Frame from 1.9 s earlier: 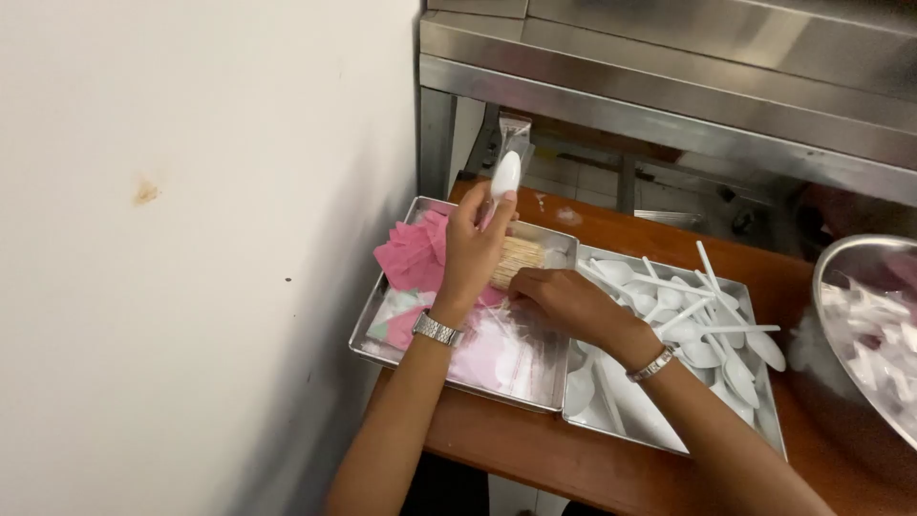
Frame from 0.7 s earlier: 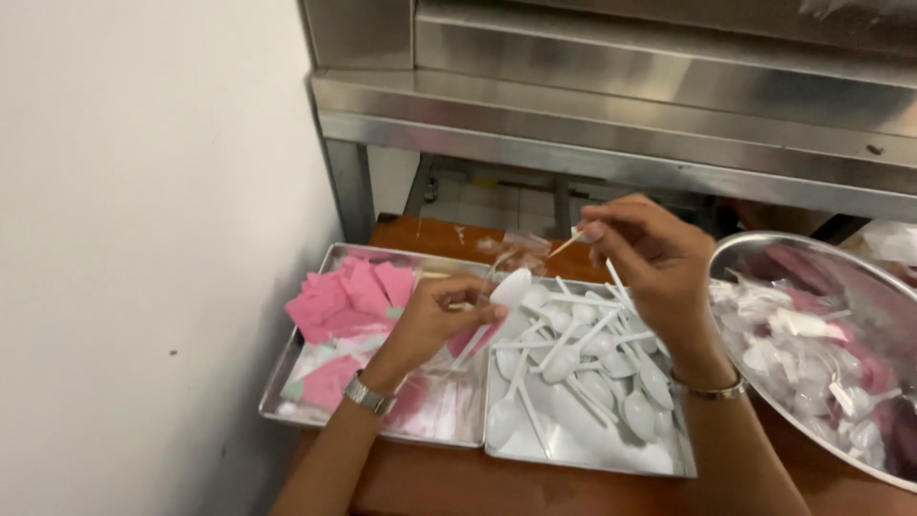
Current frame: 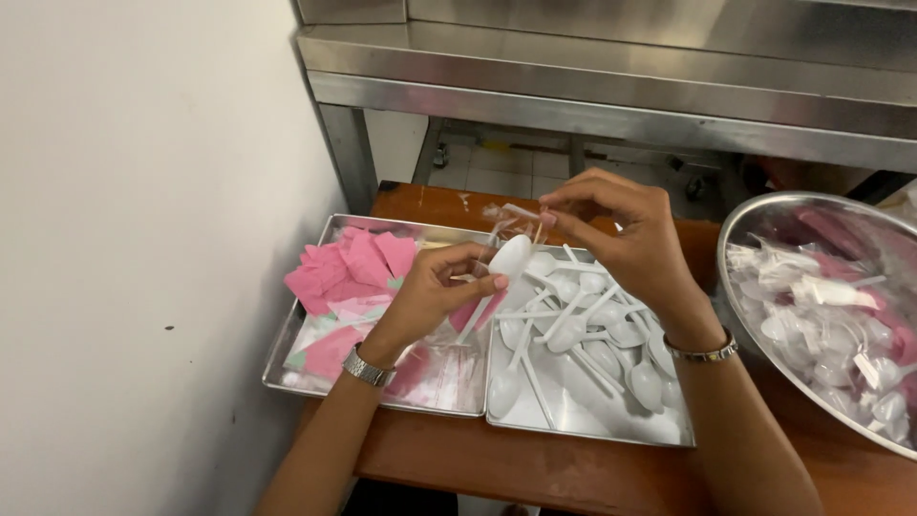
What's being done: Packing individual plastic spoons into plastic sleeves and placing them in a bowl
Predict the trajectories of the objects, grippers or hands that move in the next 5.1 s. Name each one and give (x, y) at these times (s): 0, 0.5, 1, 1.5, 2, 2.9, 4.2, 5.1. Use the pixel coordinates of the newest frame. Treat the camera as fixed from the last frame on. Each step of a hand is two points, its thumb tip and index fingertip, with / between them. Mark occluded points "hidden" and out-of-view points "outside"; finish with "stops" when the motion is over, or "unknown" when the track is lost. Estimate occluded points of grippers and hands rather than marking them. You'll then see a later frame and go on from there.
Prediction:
clear sleeve with white spoon and pink napkin: (499, 275) (497, 265) (496, 261) (500, 261) (523, 266) (536, 253) (846, 339) hidden
wooden toothpick: (539, 234) (537, 236) (530, 239) (528, 250) hidden hidden hidden hidden
left hand: (509, 282)/(509, 259) (504, 272)/(507, 249) (506, 271)/(509, 249) (504, 270)/(508, 247) (514, 280)/(516, 253) (510, 281)/(512, 265) (465, 280)/(472, 264) (407, 362)/(405, 324)
right hand: (542, 215)/(543, 198) (545, 225)/(549, 210) (536, 237)/(535, 226) (536, 254)/(528, 237) (557, 248)/(559, 197) (556, 238)/(561, 216) (865, 328)/(867, 324) (579, 312)/(574, 304)

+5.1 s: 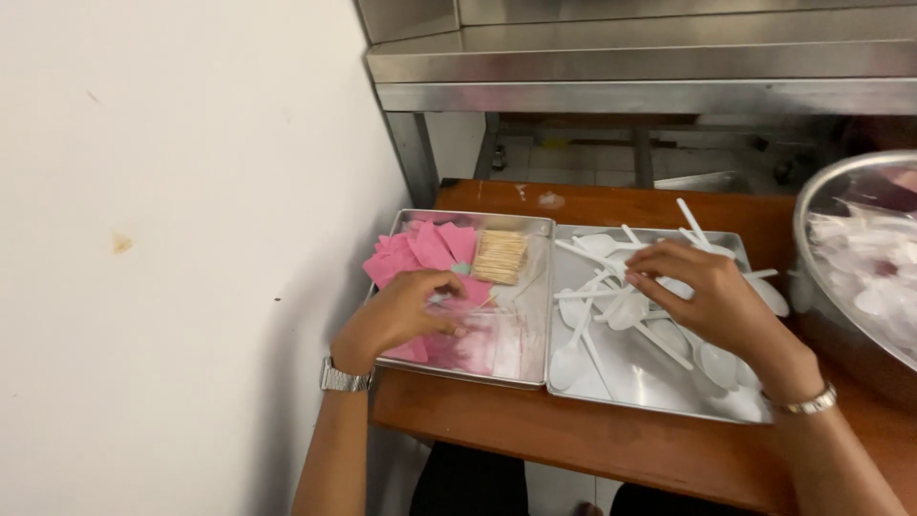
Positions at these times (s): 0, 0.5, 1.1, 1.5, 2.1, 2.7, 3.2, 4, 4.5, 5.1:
clear plastic sleeve with pink napkin: (466, 294) (459, 296) (455, 290) (554, 206) (562, 246) (560, 259) (584, 262) (585, 299) stops
white plastic spoon: hidden hidden hidden hidden (615, 301) (725, 263) (775, 208) (690, 257) (685, 254) (649, 268)
left hand: (467, 335)/(465, 303) (409, 340)/(416, 316) (432, 297)/(436, 277) (549, 207)/(553, 182) (565, 231)/(577, 225) (562, 230)/(566, 216) (587, 249)/(591, 247) (608, 282)/(611, 278) (607, 287)/(610, 285) (605, 290)/(605, 282)
right hand: (632, 286)/(627, 279) (631, 301)/(623, 289) (625, 295)/(614, 291) (619, 312)/(597, 300) (611, 327)/(599, 309) (748, 216)/(780, 182) (737, 234)/(716, 235) (689, 246)/(648, 260) (696, 236)/(652, 249) (674, 242)/(683, 214)

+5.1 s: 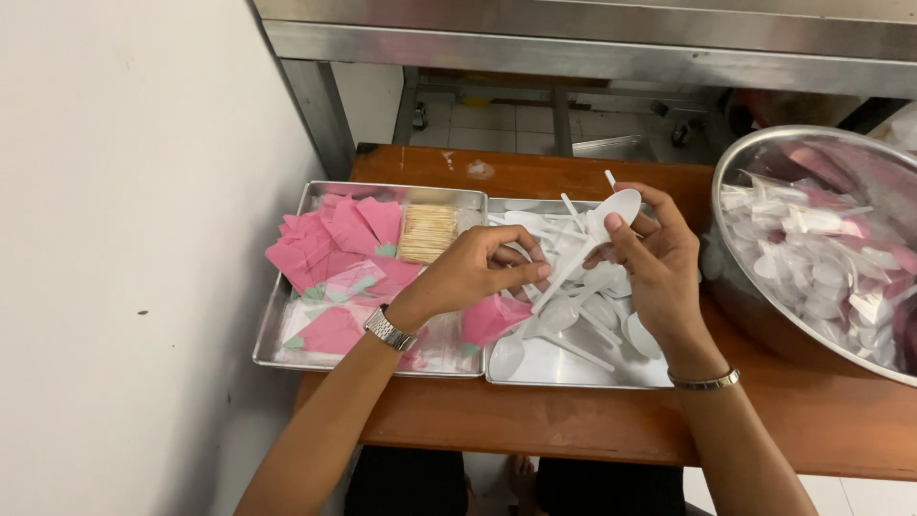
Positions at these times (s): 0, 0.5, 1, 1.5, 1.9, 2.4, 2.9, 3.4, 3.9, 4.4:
clear plastic sleeve with pink napkin: (527, 291) (535, 286) (537, 285) (453, 180) (414, 165) (419, 155) (451, 173) (518, 232) (512, 224) (518, 225)
white plastic spoon: (587, 247) (552, 274) (546, 279) (452, 183) (409, 172) (414, 160) (449, 177) (518, 232) (515, 224) (520, 211)
wooden toothpick: hidden hidden hidden hidden hidden hidden (562, 227) (570, 207) (528, 201) hidden
left hand: (547, 275)/(545, 265) (546, 276)/(542, 265) (548, 277)/(545, 266) (448, 157)/(457, 151) (439, 170)/(412, 143) (429, 160)/(415, 136) (460, 181)/(462, 165) (534, 253)/(524, 229) (531, 241)/(530, 202) (529, 227)/(526, 178)
right hand: (612, 220)/(620, 189) (594, 236)/(597, 216) (612, 222)/(583, 226) (614, 253)/(558, 218) (455, 268)/(449, 263) (437, 285)/(446, 274) (566, 230)/(574, 246) (592, 202)/(599, 220) (548, 185)/(541, 187) (541, 199)/(547, 179)

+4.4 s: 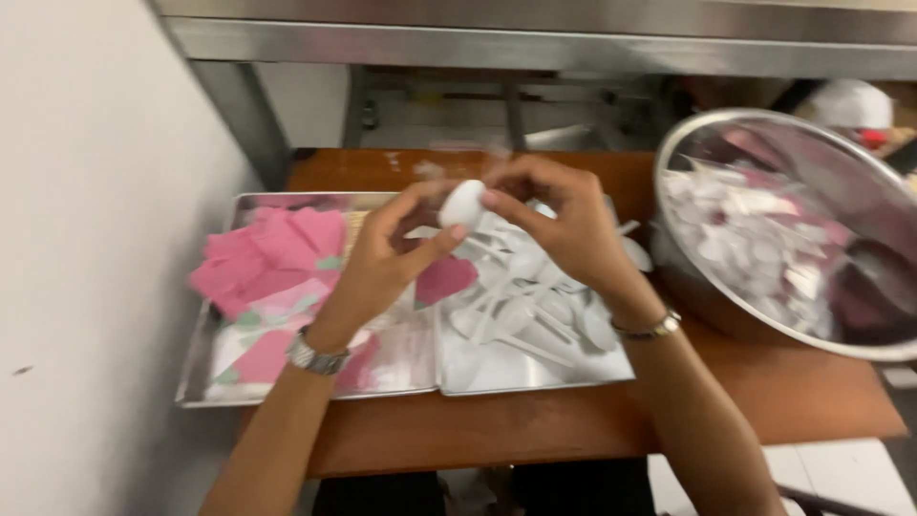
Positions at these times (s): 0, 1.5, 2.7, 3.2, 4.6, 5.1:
clear plastic sleeve with pink napkin: hidden (328, 335) (500, 183) (477, 189) (501, 179) (518, 192)
white plastic spoon: hidden hidden (523, 355) (535, 318) (620, 51) (625, 84)
left hand: (469, 232)/(463, 179) (294, 336)/(301, 299) (488, 231)/(490, 223) (474, 246)/(469, 221) (519, 156)/(520, 147) (522, 202)/(525, 195)
right hand: (479, 201)/(484, 179) (560, 261)/(549, 240) (504, 353)/(499, 318) (522, 315)/(516, 312) (620, 40)/outside (646, 50)/(672, 10)

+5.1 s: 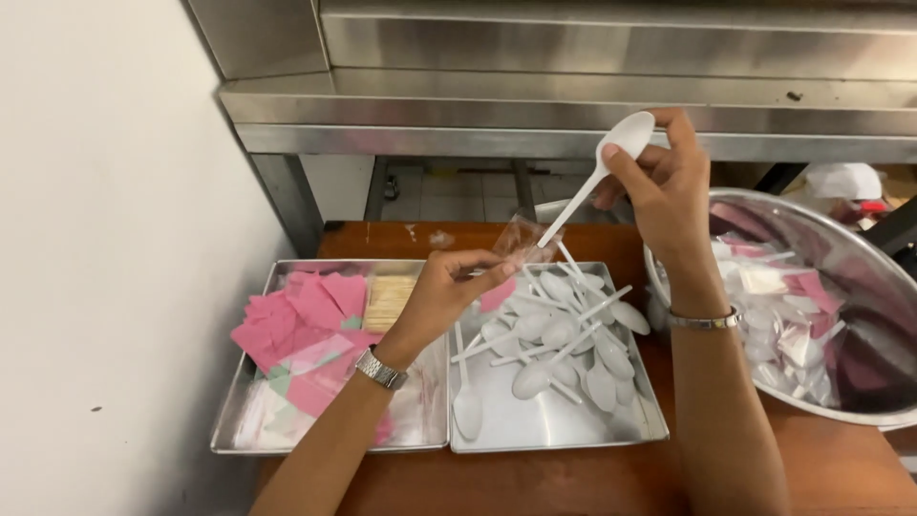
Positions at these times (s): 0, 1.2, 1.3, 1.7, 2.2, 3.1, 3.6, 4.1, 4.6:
clear plastic sleeve with pink napkin: (513, 261) (499, 280) (496, 287) (494, 289) (498, 293) (508, 300) (490, 298) (420, 267) (342, 295)
white plastic spoon: (598, 175) (574, 184) (571, 189) (595, 177) (584, 180) (525, 238) (513, 272) (409, 235) (340, 274)
left hand: (514, 269)/(518, 264) (518, 271)/(517, 257) (515, 270)/(518, 260) (504, 272)/(502, 266) (514, 277)/(511, 277) (513, 276)/(515, 265) (500, 274)/(504, 263) (393, 245)/(397, 225) (336, 278)/(340, 257)
right hand: (612, 150)/(630, 121) (589, 157)/(598, 127) (582, 162)/(592, 131) (605, 153)/(625, 114) (596, 153)/(615, 112) (526, 207)/(529, 177) (529, 232)/(540, 227) (468, 310)/(456, 299) (426, 324)/(427, 331)

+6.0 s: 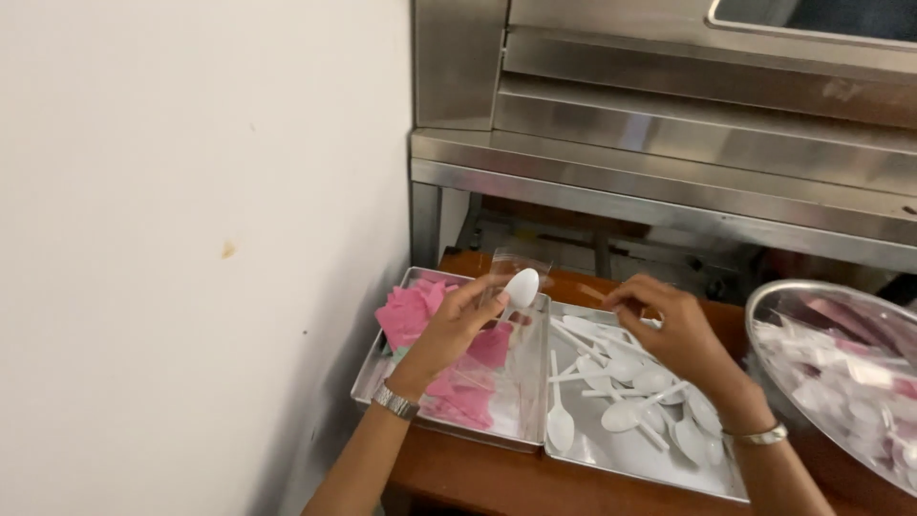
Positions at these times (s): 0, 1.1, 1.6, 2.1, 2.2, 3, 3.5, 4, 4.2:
clear plastic sleeve with pink napkin: (506, 311) (609, 343) (628, 342) (610, 316) (610, 320) (727, 358) (866, 416) hidden hidden
white plastic spoon: (516, 298) (630, 332) (647, 333) (621, 307) (619, 308) (752, 360) hidden hidden hidden
wooden toothpick: (593, 294) (624, 311) (674, 309) hidden hidden hidden hidden hidden hidden
clear plastic sleeve: hidden hidden hidden hidden hidden hidden (490, 385) (532, 324) (590, 312)
left hand: (507, 298)/(515, 278) (646, 341)/(651, 317) (653, 347)/(655, 319) (629, 310)/(630, 293) (628, 311)/(628, 290) (495, 342)/(501, 328) (484, 383)/(478, 384) (540, 325)/(540, 328) (580, 346)/(583, 318)
right hand: (615, 312)/(604, 303) (643, 300)/(641, 297) (698, 309)/(697, 298) (640, 308)/(643, 300) (637, 311)/(641, 304) (781, 376)/(786, 361) (847, 401)/(851, 403) unknown

